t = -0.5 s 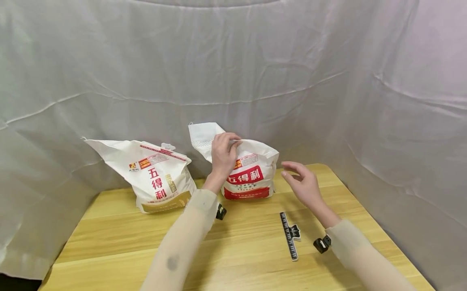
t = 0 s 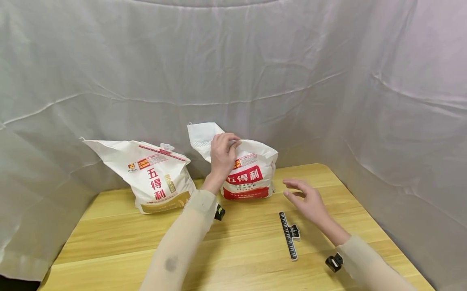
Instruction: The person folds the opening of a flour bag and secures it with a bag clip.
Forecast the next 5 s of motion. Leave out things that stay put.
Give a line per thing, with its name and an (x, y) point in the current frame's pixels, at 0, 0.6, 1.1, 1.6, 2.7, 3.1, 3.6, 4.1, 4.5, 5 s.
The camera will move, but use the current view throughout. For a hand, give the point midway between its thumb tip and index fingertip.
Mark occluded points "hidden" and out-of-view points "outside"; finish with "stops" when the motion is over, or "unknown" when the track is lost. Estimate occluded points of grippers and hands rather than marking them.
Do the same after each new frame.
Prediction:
black and white bag clip: (290, 235) (290, 235) (289, 236) (289, 235) (289, 232) (289, 228) (288, 217) (291, 203) (294, 189) (293, 172)
right hand: (286, 187) (288, 213) (289, 228) (292, 230) (293, 226) (293, 223) (295, 211) (298, 201) (302, 188) (302, 171)

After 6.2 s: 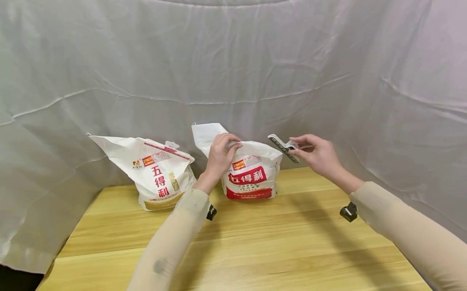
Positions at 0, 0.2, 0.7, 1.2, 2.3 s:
black and white bag clip: (284, 149) (281, 147) (273, 144) (268, 143) (261, 144)
right hand: (292, 147) (288, 145) (280, 142) (274, 142) (267, 144)

